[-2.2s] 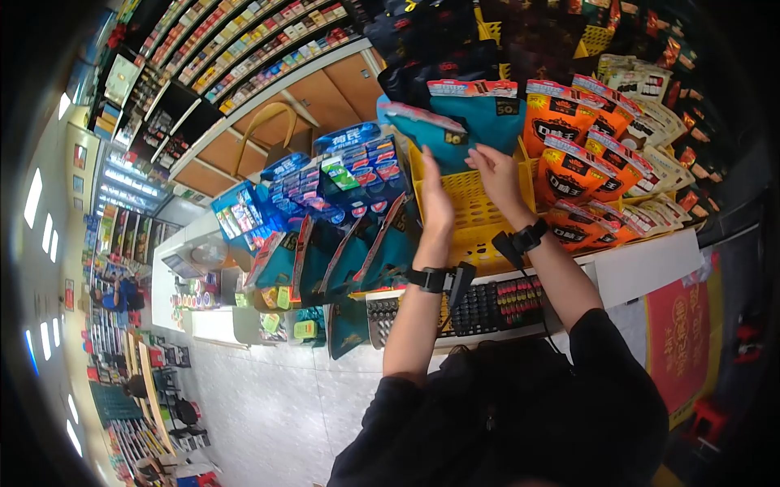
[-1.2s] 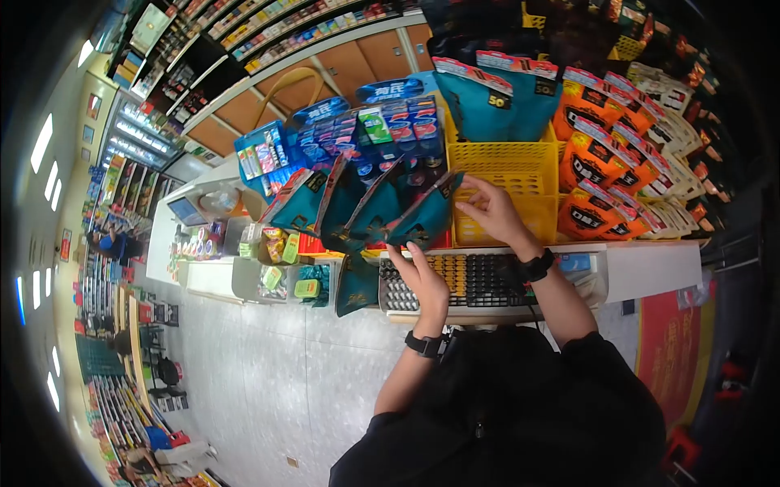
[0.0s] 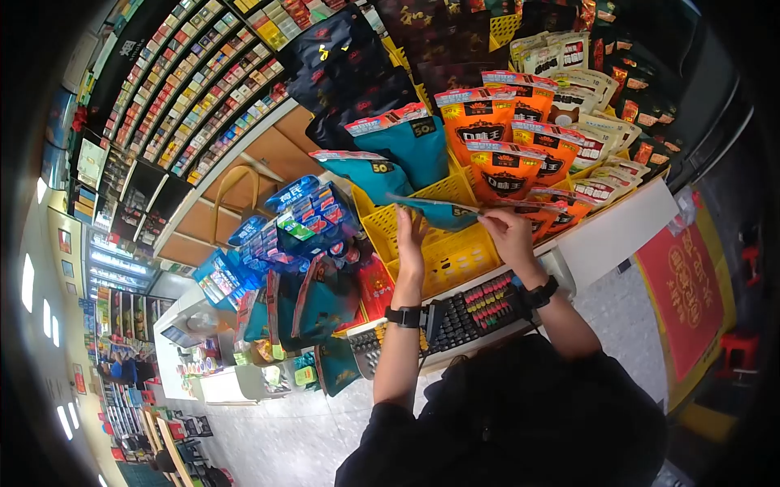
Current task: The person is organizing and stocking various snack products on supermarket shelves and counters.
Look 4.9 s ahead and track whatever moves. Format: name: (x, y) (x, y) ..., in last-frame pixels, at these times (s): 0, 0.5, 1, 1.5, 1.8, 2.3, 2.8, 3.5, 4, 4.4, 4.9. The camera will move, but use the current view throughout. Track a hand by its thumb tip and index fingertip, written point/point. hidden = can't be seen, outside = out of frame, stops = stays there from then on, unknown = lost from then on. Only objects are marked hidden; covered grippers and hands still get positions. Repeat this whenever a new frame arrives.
teal snack pouch: (321, 300) (321, 300) (321, 300) (336, 309) (365, 274) (397, 240) (394, 224) stops
teal snack pouch: (284, 304) (284, 304) (284, 304) (284, 304) (284, 304) (284, 304) (284, 304) (286, 312) (360, 325) (458, 263) (465, 255)
left hand: (398, 210)/(398, 201) (382, 263)/(394, 254) (320, 343)/(310, 340) (314, 341)/(311, 325) (334, 307)/(324, 286) (351, 254)/(353, 236) (347, 288)/(366, 273) (289, 343)/(285, 337) (311, 337)/(311, 330) (409, 279)/(412, 269) (442, 262)/(408, 243)
right hand: (481, 220)/(483, 216) (464, 244)/(465, 235) (349, 282)/(340, 245) (364, 290)/(367, 283) (406, 264)/(407, 259) (439, 251)/(438, 245) (446, 243)/(446, 234) (358, 305)/(356, 294) (388, 315)/(379, 302) (487, 260)/(488, 255) (492, 265)/(501, 268)

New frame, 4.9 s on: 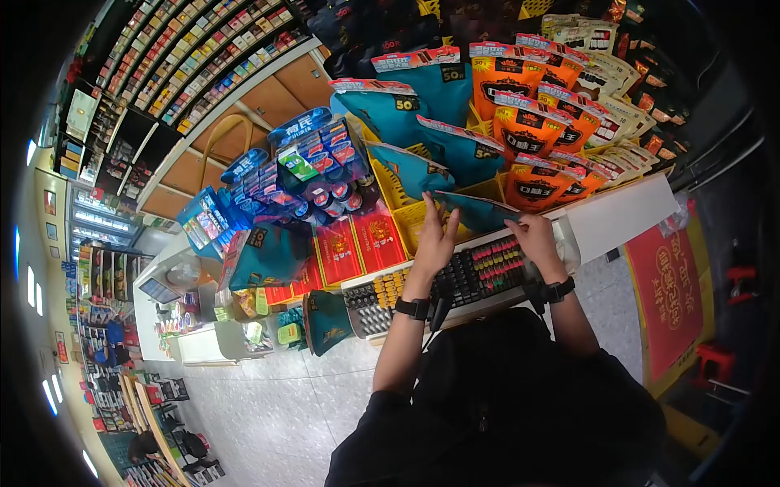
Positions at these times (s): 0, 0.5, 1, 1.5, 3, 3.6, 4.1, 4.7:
teal snack pouch: (327, 321) (327, 321) (327, 319) (322, 327) (431, 216) (440, 216) stops
left hand: (458, 212)/(421, 191) (339, 311)/(342, 314) (317, 336)/(308, 338) (290, 365)/(288, 360) (446, 237)/(418, 206) (450, 238)/(425, 221) (302, 278)/(299, 286) (249, 285)/(252, 282)
right hand: (507, 223)/(514, 227) (477, 253)/(492, 259) (447, 280)/(454, 275) (436, 311)/(430, 268) (483, 232)/(485, 235) (482, 244)/(483, 235) (464, 265)/(471, 258) (306, 275)/(305, 251)

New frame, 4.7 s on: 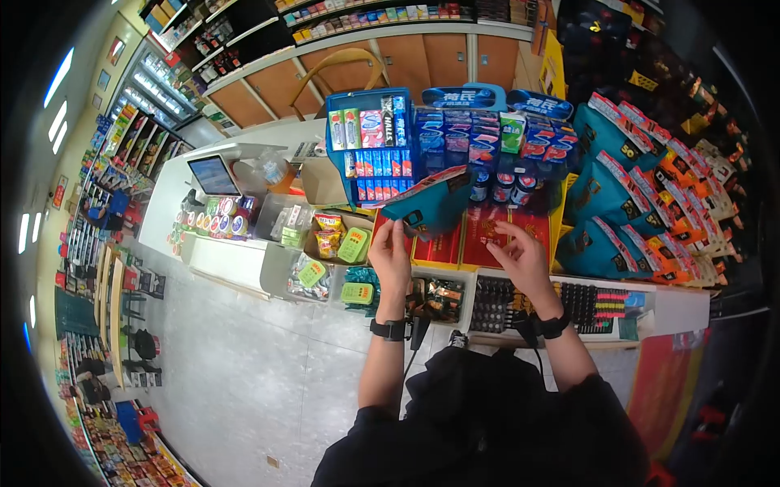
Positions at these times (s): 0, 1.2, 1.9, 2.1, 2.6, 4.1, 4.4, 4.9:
teal snack pouch: (430, 203) (615, 249) (607, 251) (605, 249) (598, 253) (586, 253) (605, 264) (590, 256)
left hand: (399, 223)/(397, 222) (580, 224)/(578, 217) (570, 228)/(571, 225) (566, 228)/(570, 224) (584, 242)/(567, 227) (565, 222)/(569, 206) (624, 248)/(629, 230) (624, 254)/(627, 233)
right hand: (488, 246)/(496, 221) (611, 273)/(611, 269) (603, 276)/(604, 272) (603, 273)/(603, 268) (595, 276)/(598, 269) (616, 292)/(618, 284) (616, 277)/(619, 281) (626, 287)/(632, 281)

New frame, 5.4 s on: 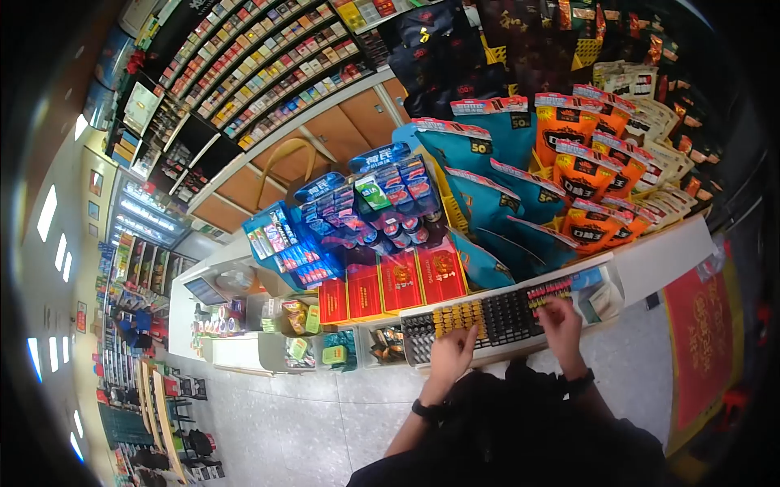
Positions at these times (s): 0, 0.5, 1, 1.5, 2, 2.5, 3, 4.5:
small green lozenge box: (334, 354) (334, 354) (334, 354) (334, 354) (335, 353) (336, 353) (329, 361) (266, 274)
left hand: (474, 331)/(467, 344) (438, 375)/(426, 388) (354, 413)/(352, 422) (318, 400)/(320, 411) (312, 363)/(315, 367) (317, 356)/(323, 358) (310, 363)/(320, 361) (269, 330)/(275, 324)
right hand: (534, 318)/(540, 308) (471, 353)/(475, 348) (369, 401)/(373, 392) (331, 390)/(337, 383) (329, 360)/(342, 346) (335, 357)/(350, 349) (326, 357)/(334, 356) (263, 273)/(260, 265)

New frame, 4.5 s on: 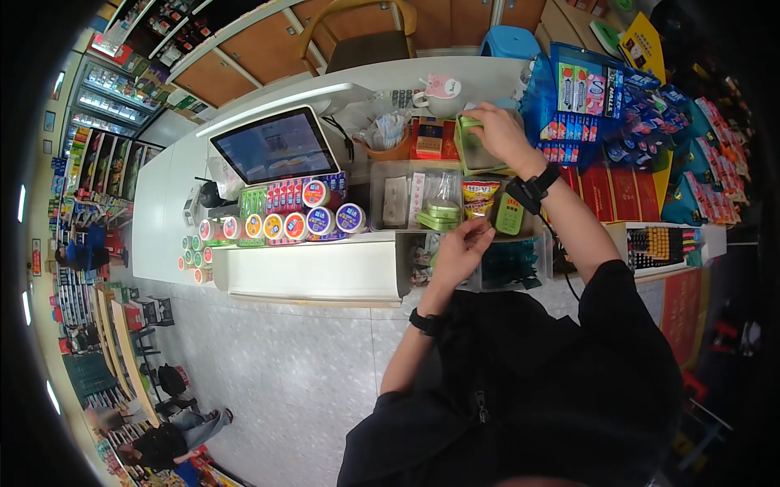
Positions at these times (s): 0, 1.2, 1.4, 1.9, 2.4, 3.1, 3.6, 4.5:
small green lozenge box: (511, 214) (520, 209) (520, 160) (497, 132) (510, 127) stops
small green lozenge box: hidden (518, 216) (518, 216) (518, 216) (518, 216) (508, 213) (523, 206) (509, 153)
left hand: (491, 232)/(485, 221) (504, 225)/(495, 215) (506, 199)/(494, 183) (489, 185)/(489, 176) (514, 203)/(510, 201) (516, 230)/(506, 222) (511, 227)/(504, 215) (510, 165)/(493, 148)
right hand: (473, 128)/(465, 114) (527, 208)/(530, 193) (528, 161)/(529, 150) (511, 127)/(507, 126) (525, 191)/(523, 179) (517, 220)/(514, 207) (529, 208)/(527, 192) (523, 159)/(515, 139)

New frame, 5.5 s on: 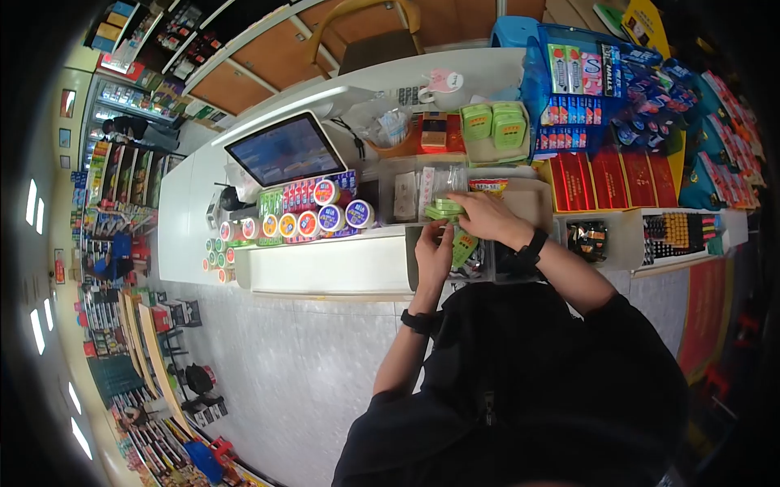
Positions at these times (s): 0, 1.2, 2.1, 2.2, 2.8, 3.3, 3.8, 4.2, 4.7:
stack of green lozenge boxes: (444, 209) (486, 150) (480, 136) stops
small green lozenge box: hidden hidden hidden (459, 215) (454, 212) (486, 194) (489, 139) (484, 147) (485, 145)
left hand: (449, 226)/(444, 222) (477, 165)/(483, 151) (454, 185)/(450, 180) (454, 199)/(444, 190) (450, 224)/(446, 207) (475, 232)/(482, 218) (497, 193)/(473, 161) (500, 192)/(483, 169) (458, 259)/(443, 249)
right hand: (464, 215)/(452, 196) (507, 175)/(499, 145) (490, 137)/(485, 121) (491, 137)/(486, 120) (487, 166)/(487, 153) (494, 178)/(488, 167) (500, 142)/(502, 122) (499, 145)/(497, 128) (500, 200)/(501, 189)

